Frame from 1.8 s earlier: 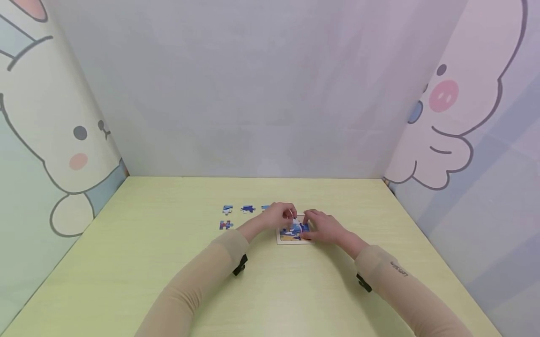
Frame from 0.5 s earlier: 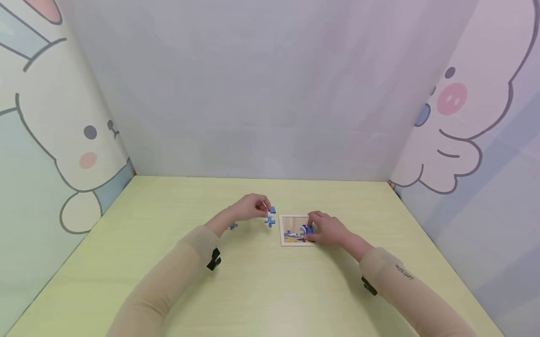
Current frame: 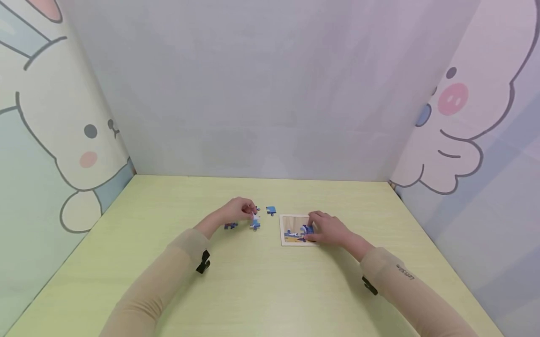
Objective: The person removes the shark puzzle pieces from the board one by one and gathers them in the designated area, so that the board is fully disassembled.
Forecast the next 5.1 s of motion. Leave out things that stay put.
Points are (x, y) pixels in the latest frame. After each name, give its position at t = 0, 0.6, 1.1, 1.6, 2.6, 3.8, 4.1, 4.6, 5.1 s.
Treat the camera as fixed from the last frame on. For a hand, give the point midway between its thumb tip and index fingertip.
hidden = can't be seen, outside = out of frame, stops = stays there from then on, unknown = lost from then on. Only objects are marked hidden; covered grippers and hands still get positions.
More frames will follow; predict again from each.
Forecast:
left hand: (254, 218) (252, 216) (268, 213) (288, 216) (307, 232) (307, 232) (307, 230) (306, 228) (300, 222)

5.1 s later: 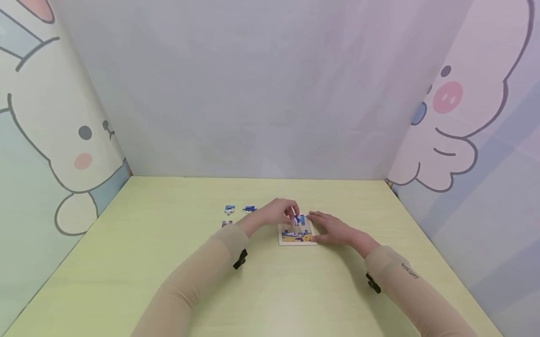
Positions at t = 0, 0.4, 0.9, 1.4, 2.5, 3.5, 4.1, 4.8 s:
blue puzzle piece with white stripe: (300, 220) (286, 216) (272, 218) (266, 222) hidden hidden hidden hidden
left hand: (297, 222) (283, 217) (268, 219) (263, 224) (286, 238) (286, 239) (286, 239) (286, 230)

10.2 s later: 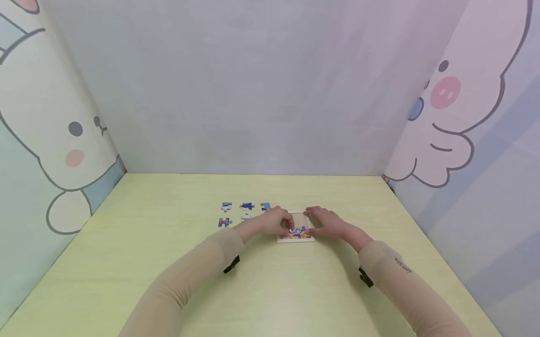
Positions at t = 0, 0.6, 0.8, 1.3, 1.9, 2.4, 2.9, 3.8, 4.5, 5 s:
navy, white and orange puzzle piece: (295, 232) (296, 230) (294, 228) (281, 224) (256, 229) (246, 239) stops
left hand: (291, 235) (293, 230) (292, 228) (279, 224) (253, 228) (242, 238) (243, 237) (272, 219) (300, 224) (303, 234)

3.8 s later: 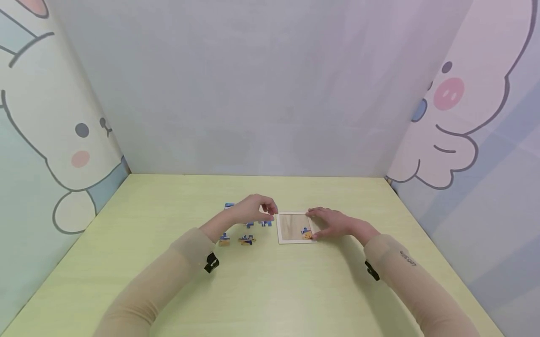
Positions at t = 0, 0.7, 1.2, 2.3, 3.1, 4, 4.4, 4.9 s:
orange and blue corner puzzle piece: (306, 234) (306, 234) (306, 234) (307, 233) (307, 231) (291, 221) (278, 226) (268, 235)
left hand: (275, 219) (303, 225) (305, 235) (305, 234) (306, 230) (289, 221) (275, 224) (266, 233)

